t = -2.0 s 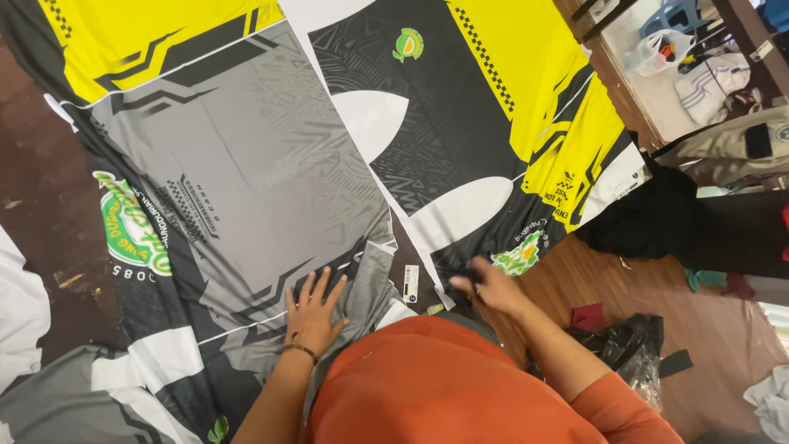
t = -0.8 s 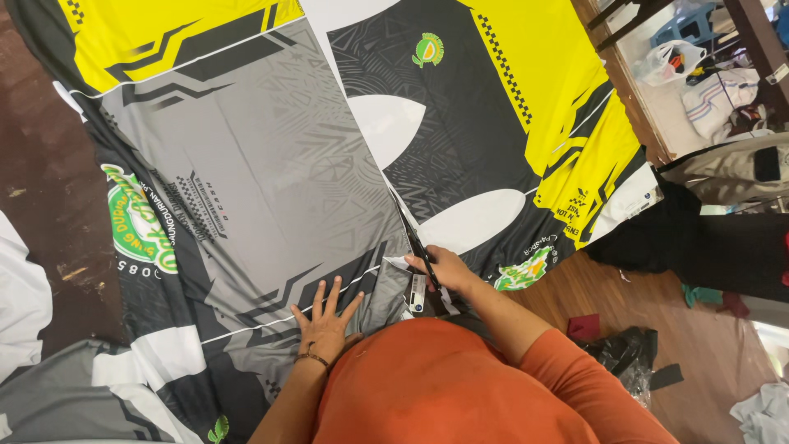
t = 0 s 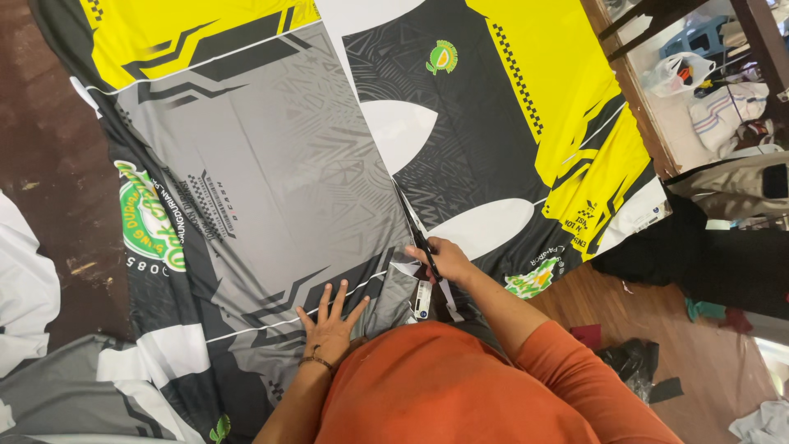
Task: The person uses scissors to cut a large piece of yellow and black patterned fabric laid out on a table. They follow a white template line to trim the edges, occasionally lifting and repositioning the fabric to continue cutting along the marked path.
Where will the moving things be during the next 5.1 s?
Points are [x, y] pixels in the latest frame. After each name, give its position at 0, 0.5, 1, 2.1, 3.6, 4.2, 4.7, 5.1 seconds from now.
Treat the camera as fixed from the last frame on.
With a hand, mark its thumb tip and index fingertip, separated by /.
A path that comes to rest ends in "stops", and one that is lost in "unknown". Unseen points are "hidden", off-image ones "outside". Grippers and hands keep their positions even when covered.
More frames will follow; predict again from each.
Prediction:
black scissors: [419, 237] [412, 218] [403, 199] [387, 167] [488, 168] [481, 130] [390, 150] [372, 125]
yellow and black patterned fabric: [367, 163] [365, 160] [368, 154] [360, 152] [350, 108] [313, 48] [317, 52] [317, 44]
left hand: [361, 345]/[367, 307] [329, 342]/[369, 303] [330, 343]/[369, 301] [338, 328]/[369, 291] [271, 259]/[228, 224] [251, 266]/[216, 224] [315, 174]/[315, 139] [319, 180]/[325, 146]
right hand: [407, 255]/[424, 267] [401, 238]/[415, 249] [390, 216]/[406, 231] [374, 187]/[391, 201] [488, 189]/[498, 176] [469, 159]/[494, 164] [386, 172]/[405, 188] [361, 142]/[379, 164]

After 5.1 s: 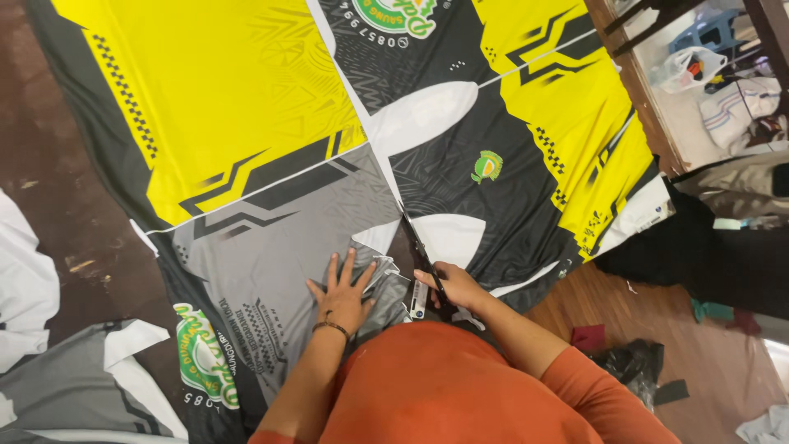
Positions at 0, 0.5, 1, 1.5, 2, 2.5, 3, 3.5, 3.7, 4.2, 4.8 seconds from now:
black scissors: [423, 257] [420, 250] [419, 248] [425, 254] [422, 254] [423, 257] [422, 252] [419, 245] [413, 233] [408, 219] [401, 200]
yellow and black patterned fabric: [364, 173] [362, 152] [354, 122] [365, 123] [362, 118] [357, 139] [351, 162] [351, 157] [349, 158] [350, 150] [348, 142]
left hand: [373, 310]/[376, 273] [150, 264]/[132, 264] [206, 189]/[205, 193] [108, 137]/[105, 142] [173, 144]/[174, 151] unknown
right hand: [416, 280]/[430, 292] [419, 276]/[429, 285] [418, 280]/[431, 287] [421, 284]/[424, 283] [418, 284]/[428, 285] [419, 287]/[428, 289] [412, 272]/[425, 282] [410, 270]/[423, 281] [403, 257]/[418, 269] [398, 243]/[414, 256] [389, 224]/[406, 236]

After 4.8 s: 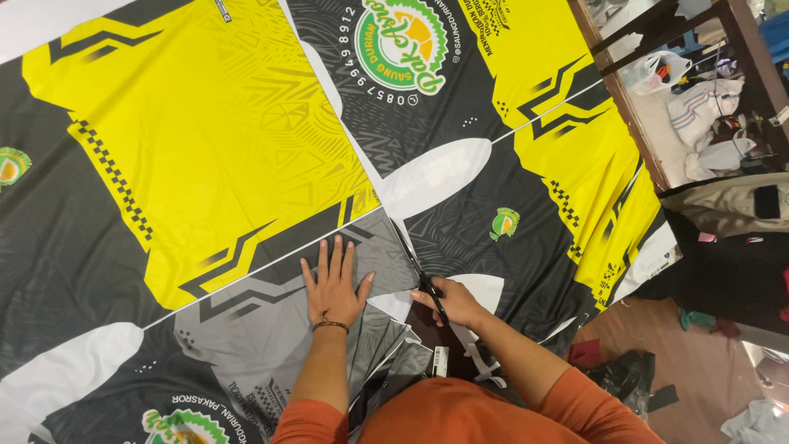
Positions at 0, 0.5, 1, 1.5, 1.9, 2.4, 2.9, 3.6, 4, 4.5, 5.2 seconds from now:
black scissors: [418, 271] [406, 248] [396, 231] [386, 214] [379, 199] [366, 172] [360, 155] [363, 152] [486, 178] [493, 193] [360, 155]
yellow and black patterned fabric: [357, 210] [357, 211] [354, 212] [351, 211] [343, 204] [341, 190] [336, 183] [337, 183] [343, 169] [294, 111] [300, 100]
left hand: [374, 282]/[353, 250] [373, 280]/[351, 248] [372, 279]/[350, 248] [372, 280]/[350, 249] [371, 279]/[350, 249] [370, 278]/[348, 247] [370, 277]/[348, 247] [371, 277]/[350, 246] [232, 274]/[177, 261] [220, 303]/[152, 282] [274, 132]/[250, 106]
right hand: [408, 301]/[425, 308] [395, 280]/[416, 290] [382, 254]/[402, 267] [368, 229]/[389, 243] [359, 211]/[382, 227] [348, 187]/[368, 203] [342, 171]/[363, 190] [348, 166]/[364, 177] [488, 208]/[504, 204] [486, 221]/[506, 218] [348, 172]/[369, 190]

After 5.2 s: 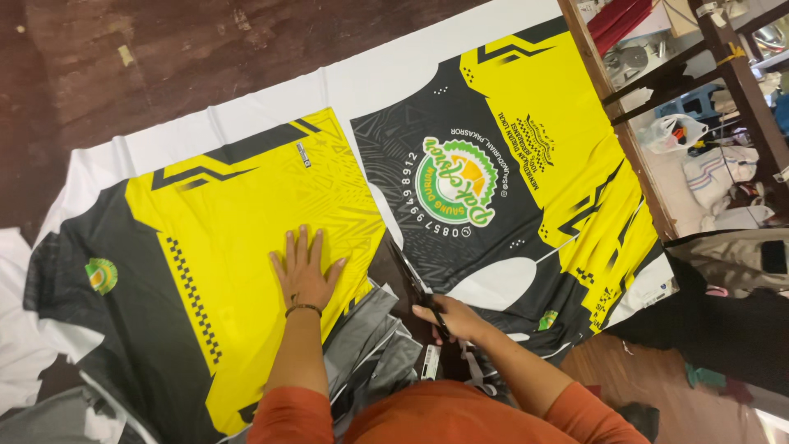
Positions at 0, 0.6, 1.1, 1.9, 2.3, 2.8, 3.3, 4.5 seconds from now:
black scissors: [422, 292] [411, 273] [406, 259] [393, 232] [389, 223] [379, 204] [371, 186] [358, 151]
yellow and black patterned fabric: [367, 234] [367, 230] [368, 230] [365, 227] [361, 225] [360, 224] [361, 221] [357, 210]
right hand: [413, 314]/[428, 323] [394, 287]/[413, 301] [389, 275]/[407, 289] [376, 247]/[396, 261] [369, 235]/[390, 251] [361, 217]/[382, 234] [355, 202]/[375, 219] [341, 159]/[363, 171]

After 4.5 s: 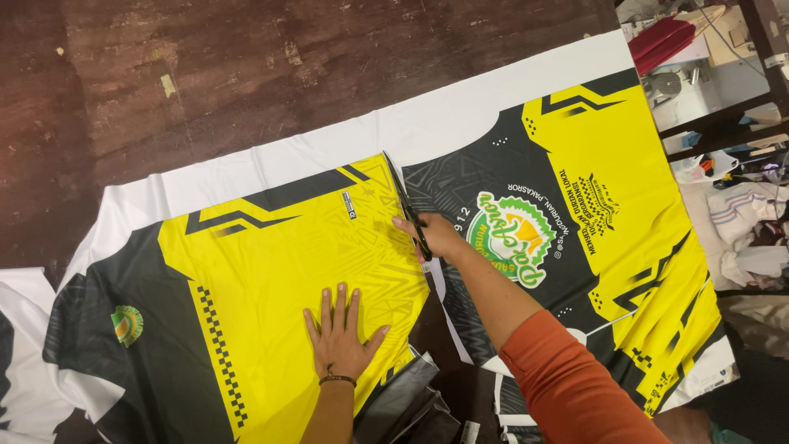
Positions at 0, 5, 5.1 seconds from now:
black scissors: [409, 213] [687, 414] [695, 426]
yellow and black patterned fabric: [401, 274] [590, 295] [568, 316]
left hand: [388, 335]/[358, 296] [555, 102]/[507, 105] [519, 234]/[492, 214]
right hand: [393, 227]/[410, 231] outside outside

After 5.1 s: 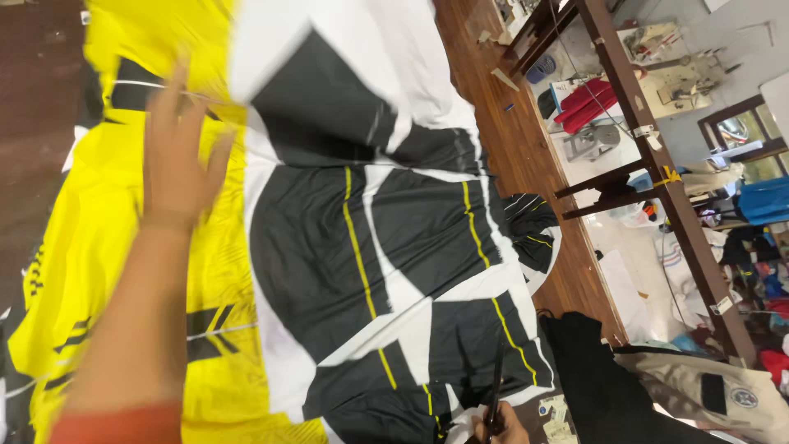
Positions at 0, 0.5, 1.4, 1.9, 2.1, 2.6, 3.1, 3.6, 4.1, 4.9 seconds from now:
black scissors: [496, 395] outside [365, 104] [368, 149] [369, 164] [371, 208] [454, 332] [463, 398] outside outside
yellow and black patterned fabric: [308, 234] [255, 330] [232, 230] [216, 226] [211, 225] [194, 221] [235, 281] [187, 358] [176, 389] [185, 406]
left hand: [224, 129]/[199, 108] outside/[65, 443] [88, 200]/[67, 178] unknown
right hand: [476, 426]/[485, 427] outside [354, 133]/[379, 127] unknown

